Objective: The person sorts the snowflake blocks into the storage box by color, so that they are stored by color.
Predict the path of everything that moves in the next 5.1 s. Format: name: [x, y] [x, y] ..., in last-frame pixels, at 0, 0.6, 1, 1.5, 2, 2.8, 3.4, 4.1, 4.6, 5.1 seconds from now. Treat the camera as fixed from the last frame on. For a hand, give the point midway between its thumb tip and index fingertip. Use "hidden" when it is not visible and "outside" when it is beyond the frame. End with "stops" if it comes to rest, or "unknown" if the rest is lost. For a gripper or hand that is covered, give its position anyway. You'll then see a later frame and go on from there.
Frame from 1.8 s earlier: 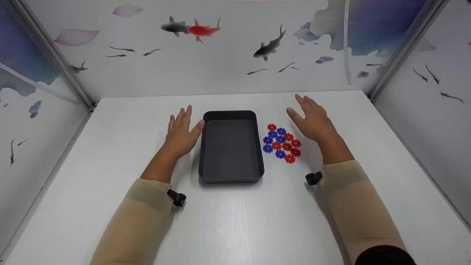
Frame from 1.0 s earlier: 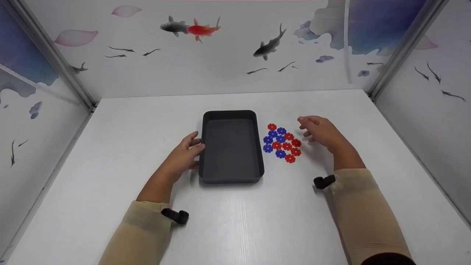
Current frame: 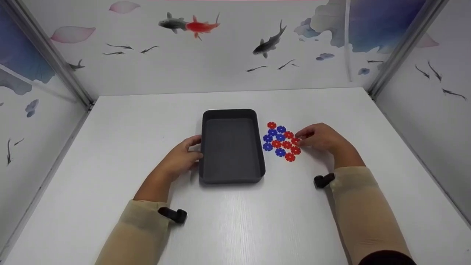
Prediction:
red snowflake block: [296, 141] [296, 141] [296, 141] [284, 127] [253, 120] [213, 112] [213, 123] stops
right hand: [300, 142] [300, 143] [300, 143] [287, 128] [258, 119] [219, 110] [220, 121] [221, 120] [220, 109] [250, 94]

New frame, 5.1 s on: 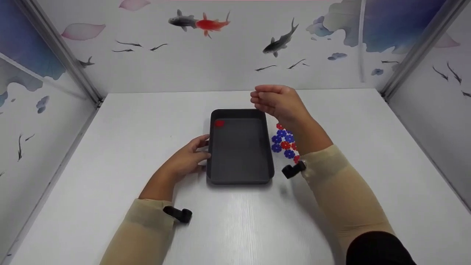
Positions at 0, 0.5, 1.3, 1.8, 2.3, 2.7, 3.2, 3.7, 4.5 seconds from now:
red snowflake block: [298, 136] [298, 136] [298, 136] [298, 136] [298, 136] [298, 137] [299, 136] [300, 134] [299, 122]
right hand: [260, 94] [299, 106] [305, 123] [304, 130] [302, 137] [303, 139] [305, 139] [305, 137] [302, 120]

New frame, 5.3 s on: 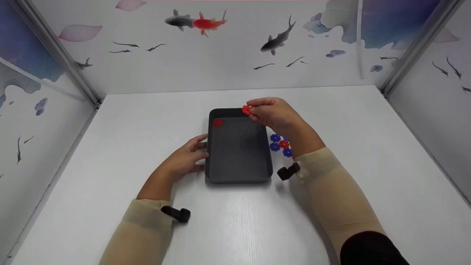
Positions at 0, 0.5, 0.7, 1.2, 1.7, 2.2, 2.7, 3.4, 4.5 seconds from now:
red snowflake block: [247, 110] [228, 110] [227, 114] [227, 120] stops
right hand: [252, 108] [234, 108] [232, 111] [233, 117] [235, 118] [234, 116] [231, 96] [275, 95] [283, 122]

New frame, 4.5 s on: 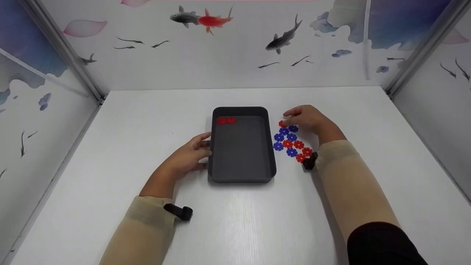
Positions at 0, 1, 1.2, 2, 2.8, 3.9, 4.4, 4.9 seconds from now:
red snowflake block: [283, 124] [284, 123] [284, 122] [268, 102] [237, 112] [240, 120] stops
right hand: [287, 121] [287, 125] [288, 124] [272, 100] [242, 108] [246, 117] [247, 113] [246, 107]

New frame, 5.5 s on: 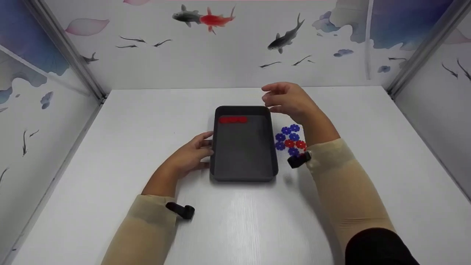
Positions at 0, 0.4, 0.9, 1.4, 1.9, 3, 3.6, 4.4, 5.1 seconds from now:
red snowflake block: [310, 151] [310, 151] [310, 151] [310, 151] [309, 151] [310, 150] [311, 149] [292, 124] [260, 108]
right hand: [266, 96] [292, 114] [309, 135] [314, 146] [313, 152] [314, 153] [315, 151] [293, 123] [262, 109]

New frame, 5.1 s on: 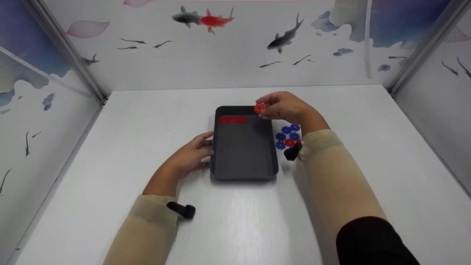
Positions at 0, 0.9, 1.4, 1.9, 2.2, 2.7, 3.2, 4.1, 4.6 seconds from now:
red snowflake block: [260, 108] [251, 108] [251, 114] [251, 117] stops
right hand: [262, 109] [255, 106] [258, 111] [259, 113] [257, 114] [257, 112] [255, 107] [288, 104] [302, 119]

